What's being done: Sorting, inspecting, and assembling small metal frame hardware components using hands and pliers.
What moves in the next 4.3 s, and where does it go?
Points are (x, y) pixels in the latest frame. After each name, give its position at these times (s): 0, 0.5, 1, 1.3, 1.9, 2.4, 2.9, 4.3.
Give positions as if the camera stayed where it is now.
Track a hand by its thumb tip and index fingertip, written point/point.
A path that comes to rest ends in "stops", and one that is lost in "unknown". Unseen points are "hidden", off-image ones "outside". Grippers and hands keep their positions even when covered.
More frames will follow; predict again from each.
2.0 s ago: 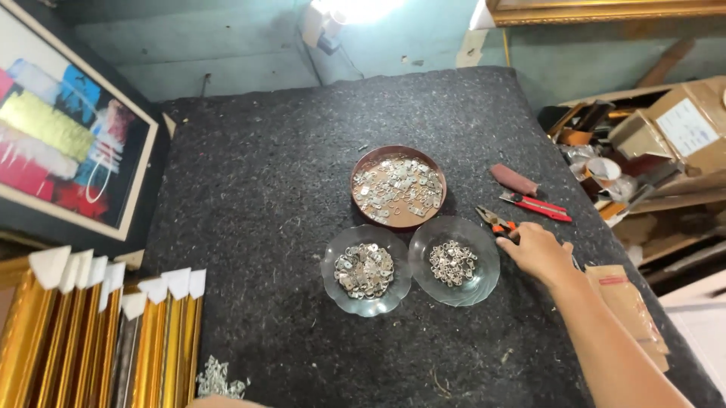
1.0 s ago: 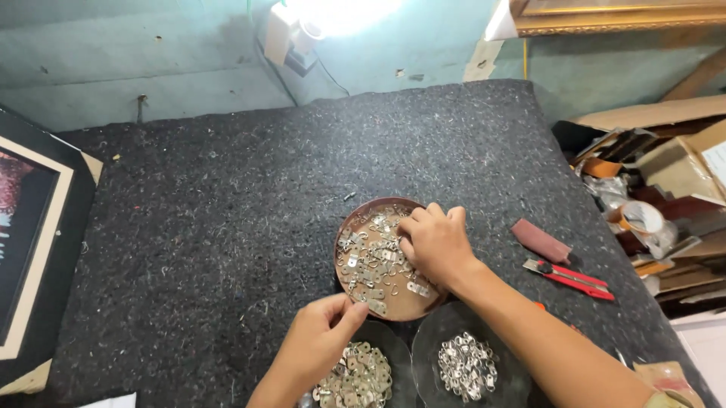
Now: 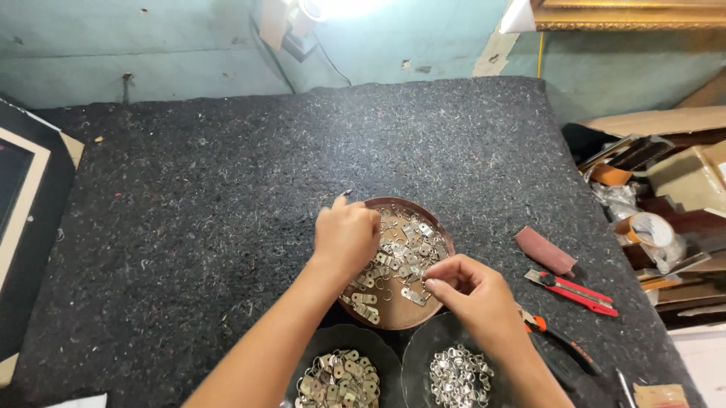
small metal hanger plate: hidden (401, 388) outside outside outside outside outside outside
small metal hanger ring: (425, 280) (433, 380) outside outside outside outside outside outside
left hand: (369, 226)/(372, 237) (396, 383)/(405, 389) outside outside outside outside outside outside
right hand: (428, 283)/(426, 282) (449, 389)/(440, 376) outside outside outside outside outside outside

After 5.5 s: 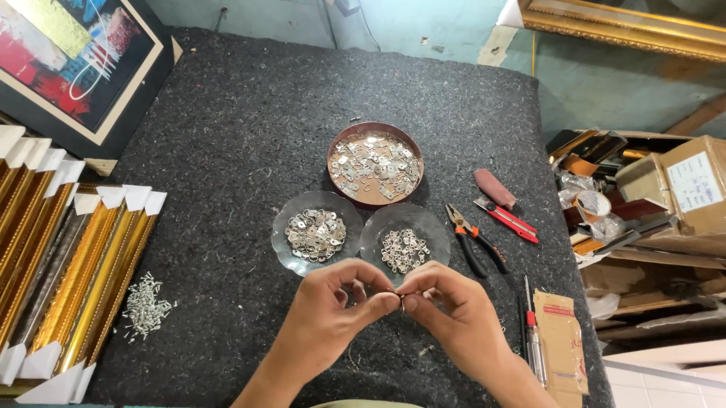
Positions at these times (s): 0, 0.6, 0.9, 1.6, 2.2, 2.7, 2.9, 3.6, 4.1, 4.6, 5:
pliers with orange and black handles: (466, 229) (466, 229) (466, 229) (466, 229) (466, 229) (466, 229) (466, 229) (466, 229) (466, 229) (480, 206) (431, 266)
small metal hanger plate: (400, 296) (412, 298) (415, 300) (414, 303) (407, 301) (405, 299) (403, 298) (413, 305) (370, 256) (362, 237) (371, 227)
small metal hanger ring: (403, 299) (415, 300) (418, 300) (419, 301) (414, 301) (412, 301) (410, 299) (420, 304) (375, 258) (375, 244) (375, 231)
left hand: (400, 300)/(394, 296) (408, 309)/(402, 287) (407, 316)/(407, 291) (407, 312)/(407, 297) (406, 306)/(404, 294) (404, 304)/(405, 296) (398, 301)/(401, 296) (413, 303)/(410, 299) (369, 258)/(367, 256) (357, 225)/(368, 232) (369, 225)/(368, 228)
right hand: (403, 298)/(400, 298) (419, 294)/(417, 298) (421, 298)/(422, 299) (424, 298)/(426, 303) (420, 298)/(423, 300) (419, 298)/(420, 302) (416, 298)/(416, 300) (419, 301)/(422, 298) (450, 254)/(450, 240) (487, 217)/(481, 224) (461, 280)/(407, 288)

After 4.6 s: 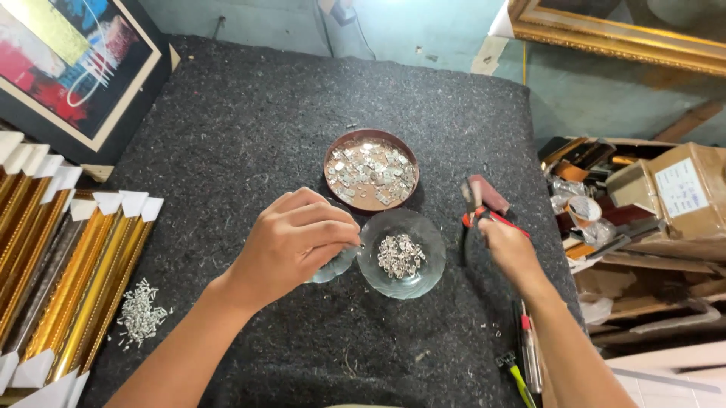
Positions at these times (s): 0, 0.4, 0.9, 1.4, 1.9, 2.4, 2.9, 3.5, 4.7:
pliers with orange and black handles: (474, 213) (427, 266) (410, 309) (421, 312) (423, 313) (422, 306) (464, 230) stops
small metal hanger plate: (358, 244) (367, 234) (369, 253) (368, 257) (368, 259) (366, 255) (376, 253) (377, 297) hidden
small metal hanger ring: (371, 251) (372, 238) hidden hidden hidden hidden (381, 254) (382, 297) hidden
left hand: (354, 233)/(364, 240) (365, 232)/(364, 235) (365, 245)/(369, 252) (364, 249)/(368, 256) (365, 250)/(368, 259) (361, 248)/(365, 256) (381, 261)/(374, 254) (377, 301)/(377, 302) (250, 277)/(266, 291)
right hand: (481, 224)/(475, 230) (455, 286)/(403, 294) (434, 313)/(409, 343) (443, 320)/(472, 342) (434, 320)/(473, 348) (441, 318)/(411, 338) (464, 255)/(470, 243) (384, 296)/(381, 300) (425, 269)/(416, 256)

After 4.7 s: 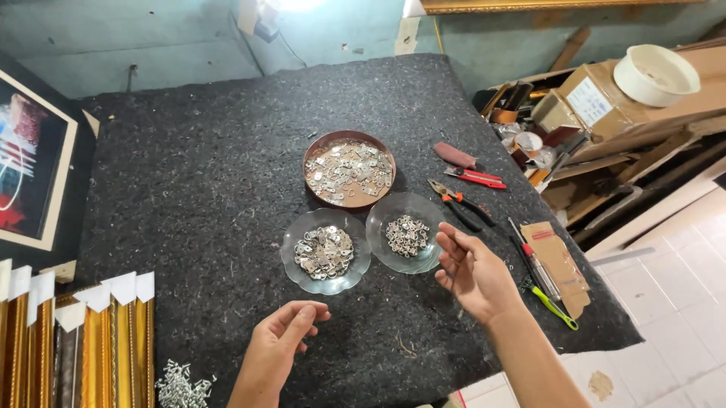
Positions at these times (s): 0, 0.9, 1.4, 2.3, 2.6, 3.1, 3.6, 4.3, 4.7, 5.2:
small metal hanger plate: hidden hidden hidden (335, 142) (332, 138) (322, 157) (326, 157) (328, 156) (329, 159) (332, 163)
left hand: (310, 302)/(328, 309) (306, 216)/(318, 225) (311, 181)/(321, 187) (311, 148)/(316, 148) (328, 135)/(331, 137) (319, 157)/(324, 159) (323, 157)/(327, 160) (326, 157)/(329, 158) (326, 160)/(330, 161) (329, 164)/(333, 165)
right hand: (457, 232)/(443, 225) (363, 156)/(364, 162) (350, 151)/(342, 145) (342, 142)/(345, 149) (337, 147)/(337, 149) (346, 158)/(341, 158) (343, 160)/(343, 163) (339, 160)/(346, 155) (352, 148)/(351, 152) (351, 153)/(352, 152)

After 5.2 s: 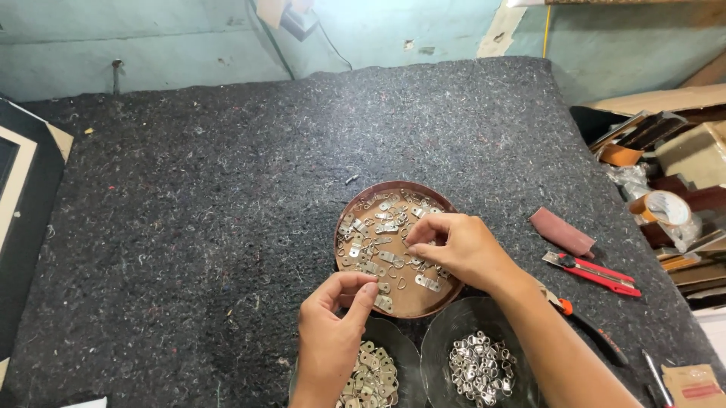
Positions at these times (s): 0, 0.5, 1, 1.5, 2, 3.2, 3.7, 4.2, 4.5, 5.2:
small metal hanger plate: (378, 281) (374, 283) (366, 283) (350, 337) outside outside outside outside outside outside
left hand: (374, 285)/(379, 283) (371, 287)/(376, 287) (361, 291)/(368, 284) (342, 342)/(352, 333) outside outside outside outside outside unknown
right hand: (409, 251)/(410, 248) (408, 244)/(405, 239) (381, 278)/(388, 277) (372, 299)/(380, 291) outside outside outside outside outside outside

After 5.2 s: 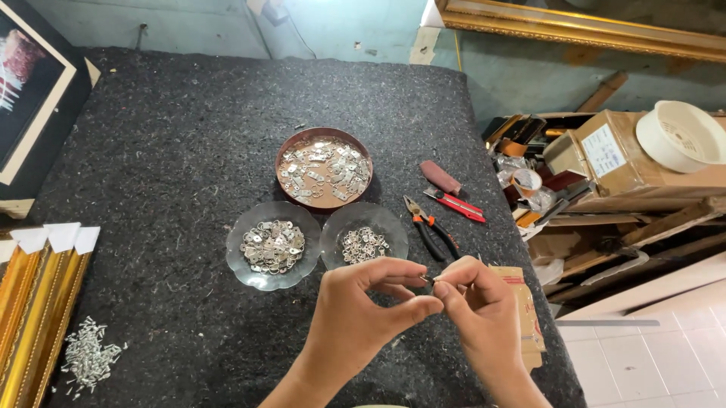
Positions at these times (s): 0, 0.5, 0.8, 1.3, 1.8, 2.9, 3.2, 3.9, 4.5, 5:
pliers with orange and black handles: (423, 219) (423, 219) (423, 219) (423, 219) (423, 219) (423, 219) (423, 219) (434, 206) (457, 287) (450, 307)
small metal hanger plate: (428, 279) (426, 282) (420, 279) (423, 285) (418, 268) (412, 252) (409, 245) (409, 250) (425, 224) (436, 239)
small metal hanger ring: (432, 281) (431, 285) (425, 280) (427, 284) (422, 269) (415, 256) (413, 248) (421, 238) (428, 229) (440, 242)
left hand: (442, 307)/(428, 276) (427, 299)/(429, 284) (424, 287)/(421, 284) (432, 295)/(424, 288) (423, 278)/(423, 269) (412, 258)/(415, 245) (407, 250)/(410, 252) (406, 249)/(408, 250) (418, 221)/(425, 225) (430, 235)/(439, 244)
right hand: (439, 284)/(443, 296) (435, 286)/(440, 294) (431, 280)/(435, 287) (434, 281)/(437, 291) (424, 277)/(424, 285) (423, 266)/(418, 269) (425, 255)/(416, 251) (442, 214)/(447, 229) (485, 293)/(439, 311) (478, 313)/(457, 358)

